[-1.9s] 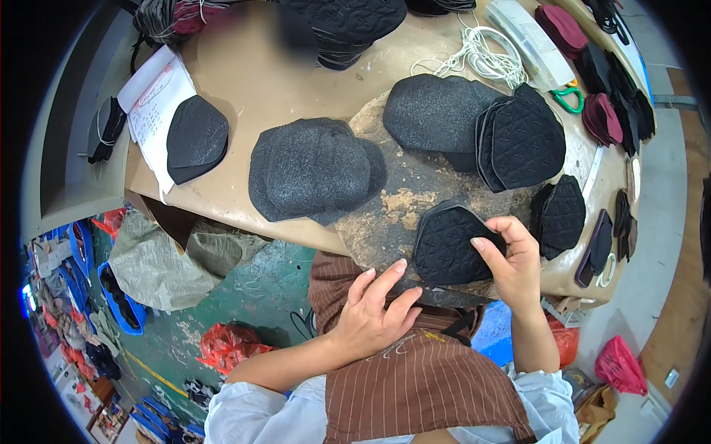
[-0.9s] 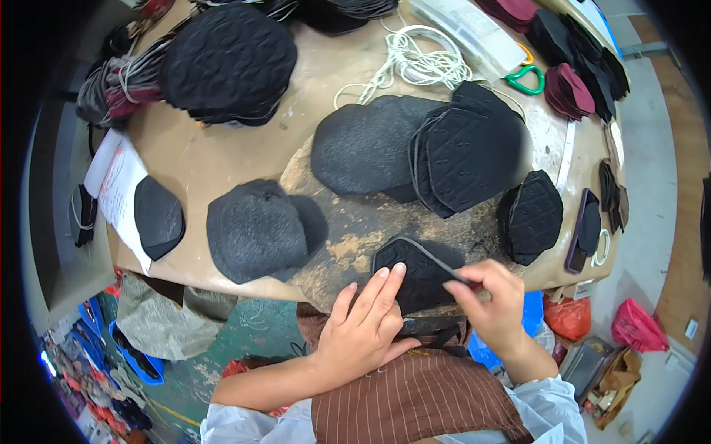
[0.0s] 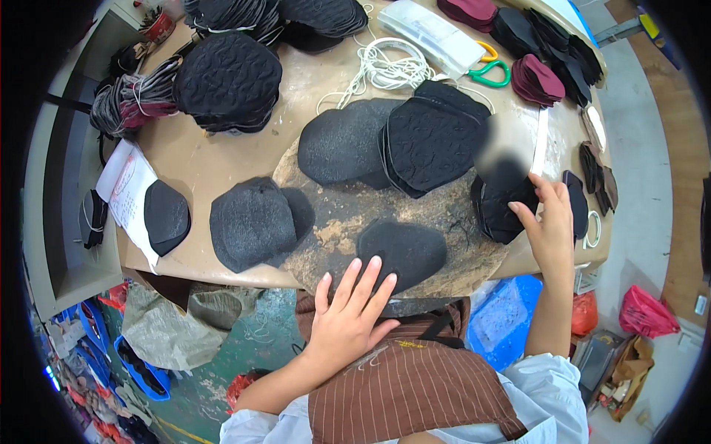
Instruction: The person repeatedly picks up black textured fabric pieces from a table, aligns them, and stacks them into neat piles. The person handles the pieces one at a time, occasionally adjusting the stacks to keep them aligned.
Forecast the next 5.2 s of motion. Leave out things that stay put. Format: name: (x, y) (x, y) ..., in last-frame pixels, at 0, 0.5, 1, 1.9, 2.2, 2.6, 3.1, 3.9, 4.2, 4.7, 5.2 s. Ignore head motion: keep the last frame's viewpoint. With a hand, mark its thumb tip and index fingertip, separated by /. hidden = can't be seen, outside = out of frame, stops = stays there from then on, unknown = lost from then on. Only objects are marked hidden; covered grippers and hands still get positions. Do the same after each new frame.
black quilted fabric piece: (508, 200) (411, 264) (409, 256) (406, 260) (405, 258) (442, 158) (442, 129) (398, 278) (374, 287) (399, 308) (444, 136)
dark gray foam pad: (402, 255) (402, 255) (402, 255) (402, 255) (402, 255) (402, 255) (402, 255) hidden hidden (369, 275) (415, 254)
left hand: (390, 325)/(391, 280) (387, 332)/(385, 308) (387, 328)/(383, 304) (389, 317)/(377, 293) (413, 302)/(386, 268) (362, 280)/(350, 249) (384, 303)/(390, 279) (408, 284)/(390, 223) (388, 295)/(383, 254) (355, 270)/(364, 259) (362, 256)/(339, 214)
right hand: (516, 205)/(533, 176) (427, 256)/(428, 238) (421, 250)/(423, 232) (423, 250)/(429, 237) (430, 245)/(441, 239) (480, 138)/(492, 125) (479, 104)/(480, 101) (428, 272)/(420, 225) (404, 306)/(391, 238) (413, 301)/(409, 277) (454, 129)/(451, 118)

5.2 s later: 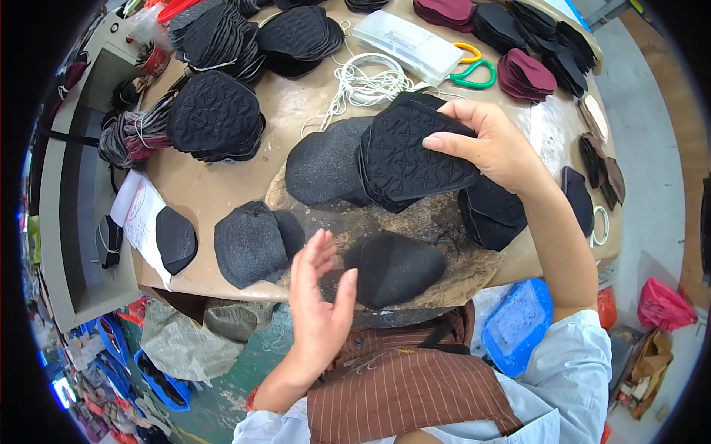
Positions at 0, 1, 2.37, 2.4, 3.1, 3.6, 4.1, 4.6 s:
black quilted fabric piece: (420, 150) (417, 176) hidden hidden hidden hidden hidden hidden
stack of black quilted pieces: (400, 172) (400, 172) (432, 152) (433, 151) (427, 251) (374, 255) (338, 297) (454, 100)
left hand: (350, 272)/(326, 233) (348, 224)/(361, 201) (419, 230)/(388, 187) (422, 231)/(390, 185) (421, 286)/(329, 231) (381, 277)/(338, 212) (363, 309)/(328, 269) (338, 218)/(322, 179)
right hand: (430, 141)/(428, 129) (432, 172)/(438, 157) (455, 168)/(439, 95) (455, 169)/(440, 95) (447, 272)/(466, 206) (381, 307)/(388, 202) (355, 316)/(377, 275) (437, 67)/(447, 71)

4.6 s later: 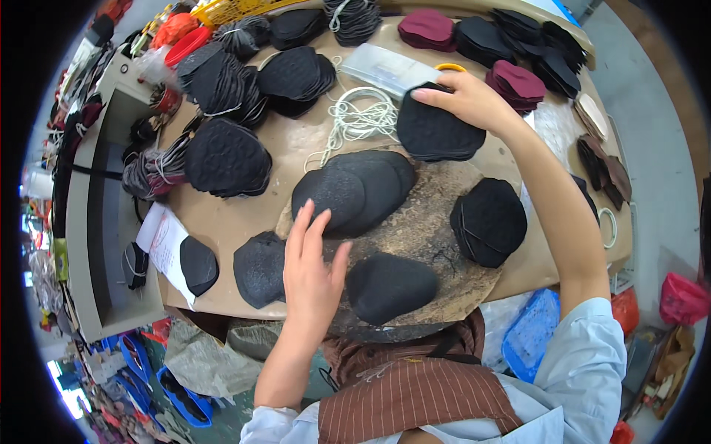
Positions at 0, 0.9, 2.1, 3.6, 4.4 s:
stack of black quilted pieces: (440, 124) (466, 135) stops
stack of dark gray foam pads: (347, 195) (361, 185) (383, 225) stops
black quilted fabric piece: (492, 216) (492, 216) (442, 227) (409, 227) (448, 114)
left hand: (338, 245)/(321, 211) (365, 221)/(364, 188) (403, 310)/(394, 269) (407, 310)/(388, 259) (397, 302)/(377, 252)
right hand: (417, 96)/(430, 97) (512, 201)/(518, 180) (451, 214)/(448, 195) (412, 214)/(415, 210) (475, 105)/(482, 82)

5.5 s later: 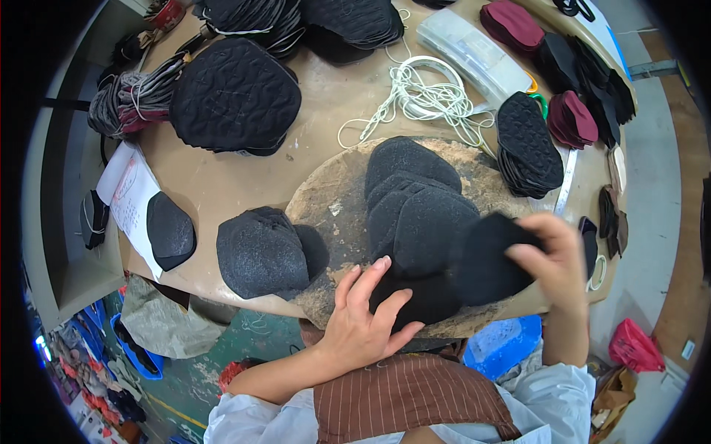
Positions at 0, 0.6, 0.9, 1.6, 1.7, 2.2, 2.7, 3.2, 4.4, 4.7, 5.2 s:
black quilted fabric piece: (494, 260) (444, 238) (441, 238) (442, 238) (442, 240) (552, 140) (536, 137) stops
black quilted fabric piece: hidden hidden hidden hidden hidden (533, 259) (533, 259) (440, 240) (436, 238) (428, 242) (424, 256)
left hand: (413, 326)/(407, 291) (419, 322)/(409, 293) (418, 322)/(410, 288) (426, 316)/(412, 273) (429, 314)/(411, 277) (416, 299)/(393, 240) (408, 308)/(397, 264) (401, 313)/(390, 291) (428, 311)/(409, 267) (433, 305)/(407, 272) (404, 271)/(390, 212)
right hand: (520, 250)/(525, 224) (459, 231)/(463, 217) (457, 234)/(461, 220) (453, 234)/(460, 222) (456, 237)/(466, 225) (574, 149)/(590, 126) (545, 273)/(572, 244) (460, 243)/(459, 229) (447, 235)/(446, 224) (461, 241)/(471, 231) (463, 261)/(481, 256)

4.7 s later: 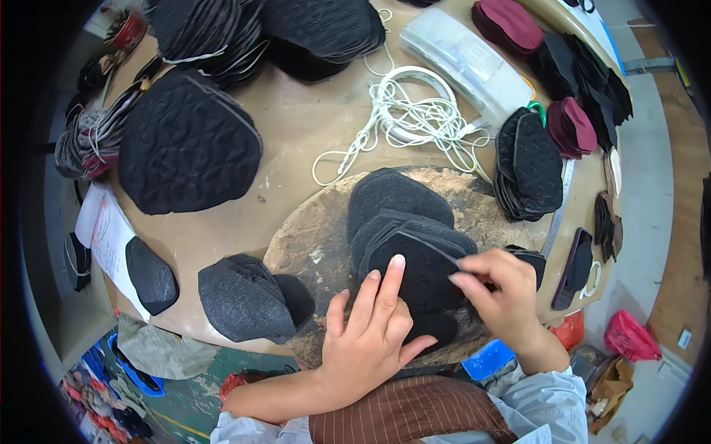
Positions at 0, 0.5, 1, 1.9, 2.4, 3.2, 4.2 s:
black quilted fabric piece: (417, 272) (413, 291) (539, 157) stops
black quilted fabric piece: hidden (536, 294) (536, 294) (514, 297) (415, 307) (412, 279) (420, 286)
left hand: (424, 336)/(395, 309) (392, 312)/(373, 265) (407, 322)/(420, 284) (391, 337)/(392, 314) (393, 339)/(393, 320) (416, 348)/(404, 301) (406, 308)/(393, 257)
right hand: (452, 276)/(462, 265) (454, 298)/(473, 296) (552, 253)/(569, 216) (526, 288)/(541, 261) (445, 281)/(444, 263) (437, 269)/(440, 252) (460, 291)/(476, 283)

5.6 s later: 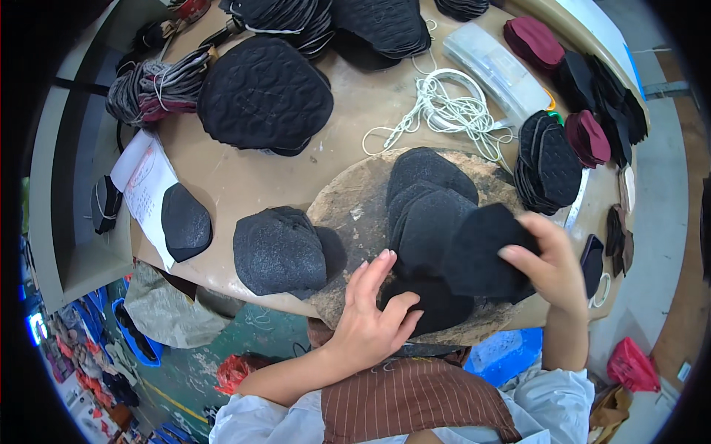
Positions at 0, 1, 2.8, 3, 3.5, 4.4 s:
black quilted fabric piece: (489, 253) (447, 242) (553, 159) stops
black quilted fabric piece: hidden hidden (525, 266) (526, 268) (456, 239) (449, 237)
left hand: (410, 311)/(412, 296) (427, 318)/(422, 266) unknown
right hand: (507, 256)/(506, 239) (459, 244)/(461, 229) (533, 272)/(552, 242) (535, 284)/(551, 265) (464, 241)/(463, 232) (458, 241)/(460, 229)

